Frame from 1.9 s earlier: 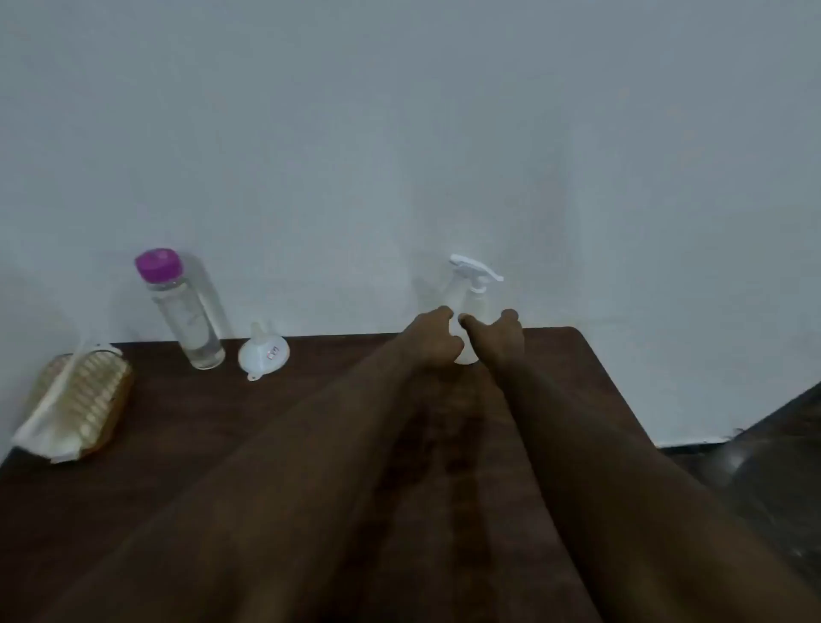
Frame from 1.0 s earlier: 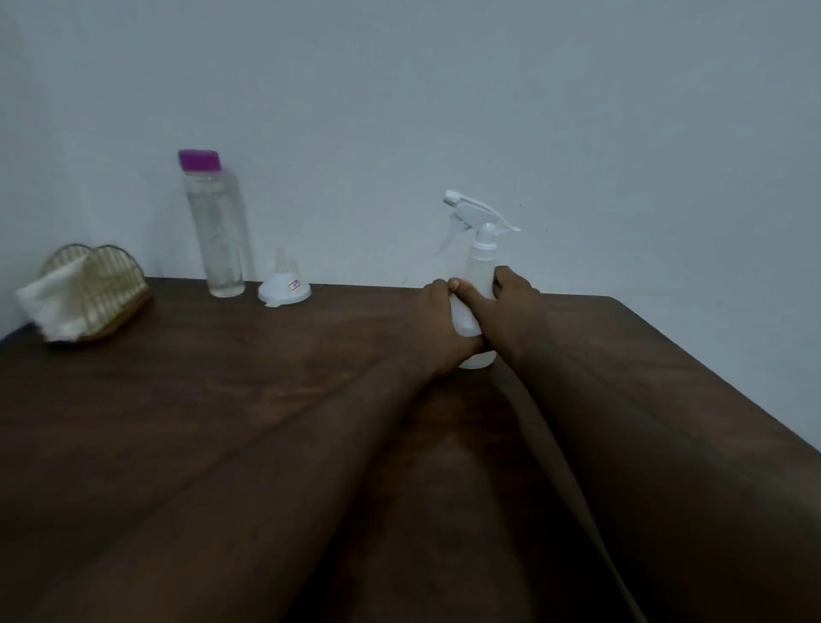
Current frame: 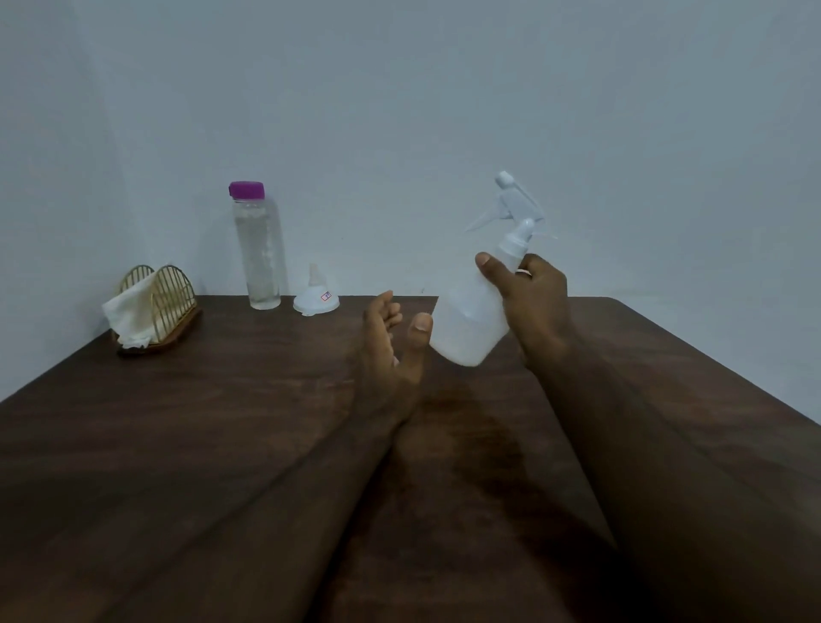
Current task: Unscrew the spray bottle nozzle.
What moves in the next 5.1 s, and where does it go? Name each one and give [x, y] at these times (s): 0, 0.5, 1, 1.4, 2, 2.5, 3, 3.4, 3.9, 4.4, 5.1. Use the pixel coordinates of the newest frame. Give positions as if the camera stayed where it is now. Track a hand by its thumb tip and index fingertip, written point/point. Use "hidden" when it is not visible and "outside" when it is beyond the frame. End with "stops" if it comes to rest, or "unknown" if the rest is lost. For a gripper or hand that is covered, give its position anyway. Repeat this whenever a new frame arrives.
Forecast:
translucent white spray bottle body: [476, 316] [451, 366] [452, 365] [448, 371] stops
white trigger spray nozzle with tube: [518, 206] [448, 251] [443, 251] [442, 250] [439, 254] [435, 253] stops
left hand: [425, 317]/[396, 293] [481, 366]/[439, 318] [479, 339]/[388, 278] [470, 315]/[408, 260] [469, 319]/[409, 263] [458, 311]/[413, 276] [453, 306]/[401, 276] [453, 312]/[406, 275] [460, 328]/[407, 272] [467, 322]/[404, 274] [463, 326]/[395, 274]
right hand: [480, 256]/[489, 265] [423, 307]/[450, 303] [449, 276]/[437, 285] [429, 288]/[446, 281] [432, 292]/[427, 294] [433, 285]/[433, 290] [437, 290]/[431, 286] [440, 288]/[434, 288] [427, 289]/[435, 284] [422, 295]/[444, 282] [426, 291]/[446, 282]

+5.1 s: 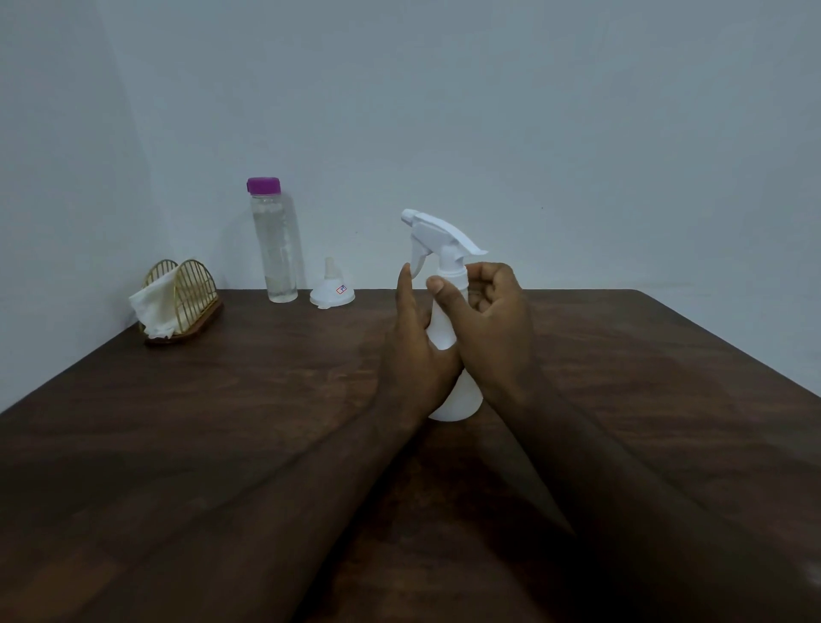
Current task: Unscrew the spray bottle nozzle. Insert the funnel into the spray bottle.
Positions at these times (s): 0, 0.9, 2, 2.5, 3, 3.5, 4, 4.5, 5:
translucent white spray bottle body: [452, 360] [453, 356] [453, 356] [453, 358] [453, 357] [454, 355] [399, 318] [398, 314] [390, 299]
white trigger spray nozzle with tube: [441, 239] [438, 237] [441, 234] [439, 237] [440, 235] [461, 214] [579, 279] [571, 282] [587, 283]
left hand: [472, 313]/[405, 262] [474, 320]/[402, 262] [475, 323]/[401, 262] [473, 328]/[399, 263] [472, 325]/[401, 263] [480, 324]/[395, 265] [413, 309]/[397, 281] [413, 316]/[393, 285] [406, 312]/[387, 277]
right hand: [434, 277]/[456, 269] [444, 273]/[471, 231] [440, 270]/[474, 227] [433, 277]/[486, 225] [440, 272]/[477, 226] [451, 246]/[458, 245] [554, 277]/[593, 253] [566, 273]/[559, 280] [599, 268]/[584, 270]

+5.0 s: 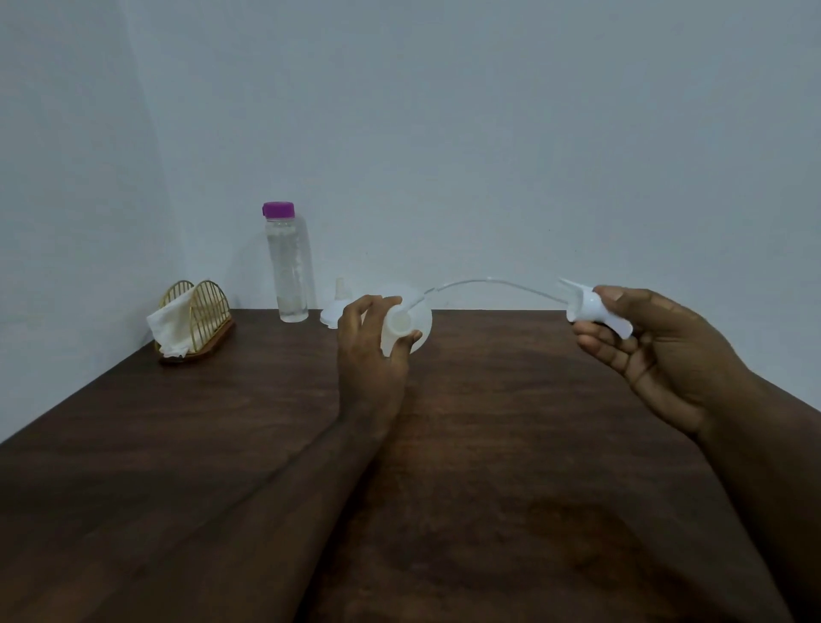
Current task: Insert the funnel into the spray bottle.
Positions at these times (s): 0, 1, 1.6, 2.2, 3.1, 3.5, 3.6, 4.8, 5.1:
translucent white spray bottle body: [400, 321] [400, 321] [407, 326] [404, 327] [408, 330] [409, 334] [412, 337] [451, 380] [451, 377]
white trigger spray nozzle with tube: [595, 307] [610, 318] [590, 334] [584, 340] [608, 323] [611, 332] [609, 342] [594, 398] [622, 403]
left hand: [415, 334]/[397, 300] [418, 337]/[401, 301] [424, 341]/[408, 304] [420, 342]/[406, 306] [423, 344]/[413, 308] [423, 348]/[414, 312] [428, 350]/[418, 315] [465, 345]/[439, 331] [468, 350]/[442, 328]
right hand: [607, 292]/[592, 293] [623, 304]/[608, 305] [616, 329]/[588, 316] [606, 335]/[584, 313] [620, 329]/[596, 314] [621, 334]/[595, 326] [627, 333]/[602, 325] [604, 414]/[590, 391] [645, 424]/[621, 393]

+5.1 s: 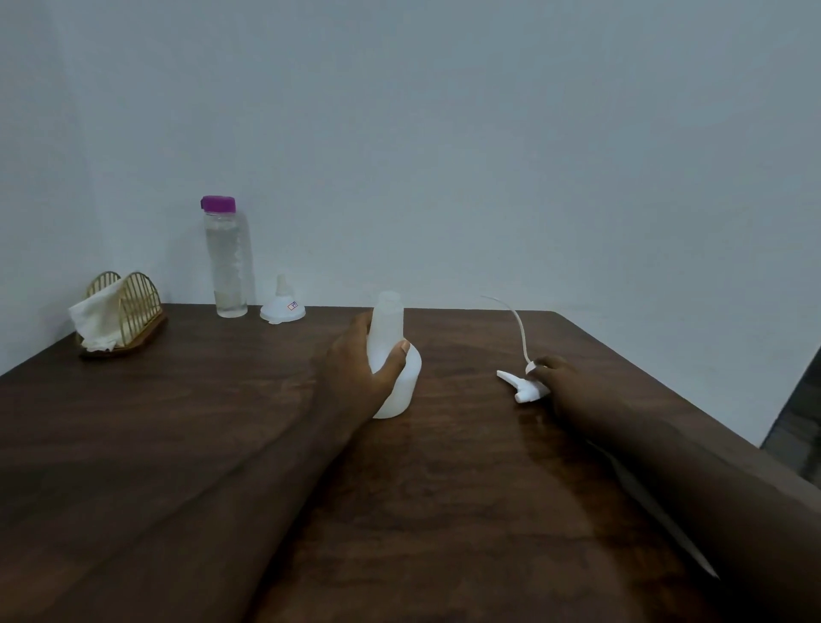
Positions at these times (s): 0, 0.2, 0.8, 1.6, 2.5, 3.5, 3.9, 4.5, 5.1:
white plastic funnel: [282, 306] [282, 306] [282, 306] [282, 306] [282, 301] [325, 337] [393, 247] [418, 262] [382, 268]
left hand: [404, 341]/[381, 322] [398, 341]/[374, 321] [337, 308]/[331, 311] [238, 339]/[213, 321] [239, 319]/[226, 305] [295, 343]/[294, 319] [386, 335]/[349, 309] [414, 361]/[372, 333] [413, 364]/[371, 333]
right hand: [546, 403]/[529, 378] [539, 406]/[533, 381] [448, 369]/[448, 373] [249, 344]/[268, 333] [266, 310]/[291, 306] [288, 356]/[338, 309] [379, 244]/[410, 226] [404, 264]/[409, 225] [347, 271]/[353, 236]

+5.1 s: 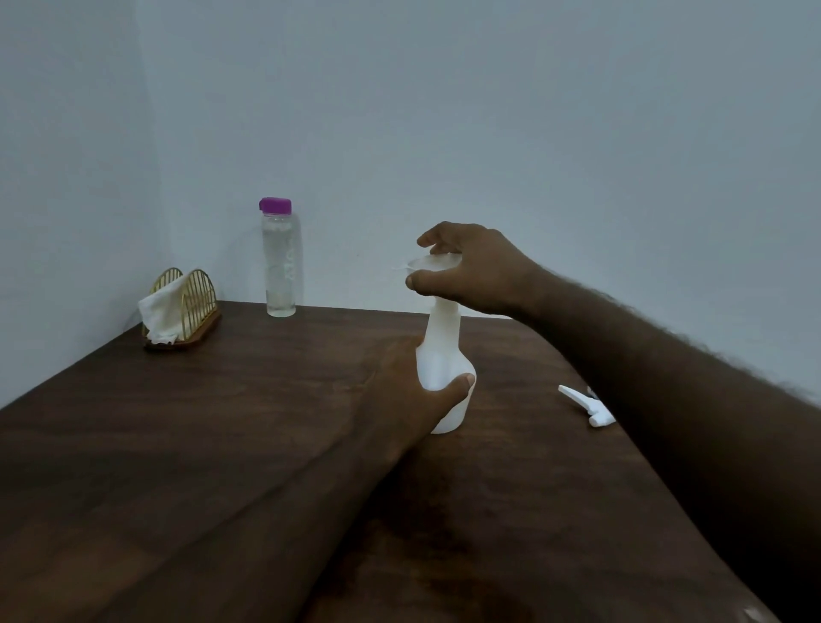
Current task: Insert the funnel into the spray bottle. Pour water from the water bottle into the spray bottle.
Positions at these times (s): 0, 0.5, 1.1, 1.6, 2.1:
left hand: [470, 374]/[424, 340] [472, 375]/[426, 345] [473, 377]/[426, 342] [331, 338]/[313, 335] [254, 338]/[247, 332]
right hand: [411, 276]/[415, 240] [452, 255]/[481, 221] [455, 267]/[479, 233] [309, 360]/[321, 351] [252, 330]/[288, 317]

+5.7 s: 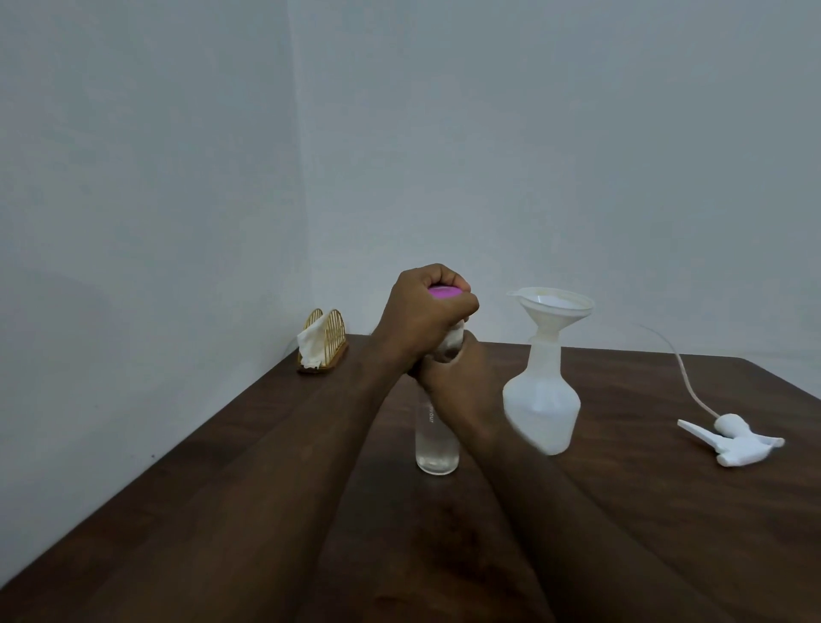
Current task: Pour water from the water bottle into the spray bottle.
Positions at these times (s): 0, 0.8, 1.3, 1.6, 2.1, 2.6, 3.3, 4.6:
clear water bottle: [439, 396] [435, 399] [436, 397] [436, 398] [437, 397] [438, 396] [438, 392] [538, 378]
purple bottle cap: [444, 297] [436, 303] [438, 301] [440, 301] [442, 301] [441, 300] [361, 344] [378, 424]
left hand: [467, 303]/[469, 300] [407, 285]/[429, 283] [399, 274]/[414, 273] [403, 262]/[414, 271] [405, 256]/[414, 261] [444, 294]/[446, 269] [349, 318]/[374, 342] [444, 330]/[442, 364]
right hand: [415, 356]/[423, 342] [399, 373]/[437, 346] [399, 370]/[442, 342] [397, 371]/[441, 343] [397, 370]/[439, 341] [398, 372]/[440, 346] [404, 373]/[449, 344] [508, 371]/[542, 329]

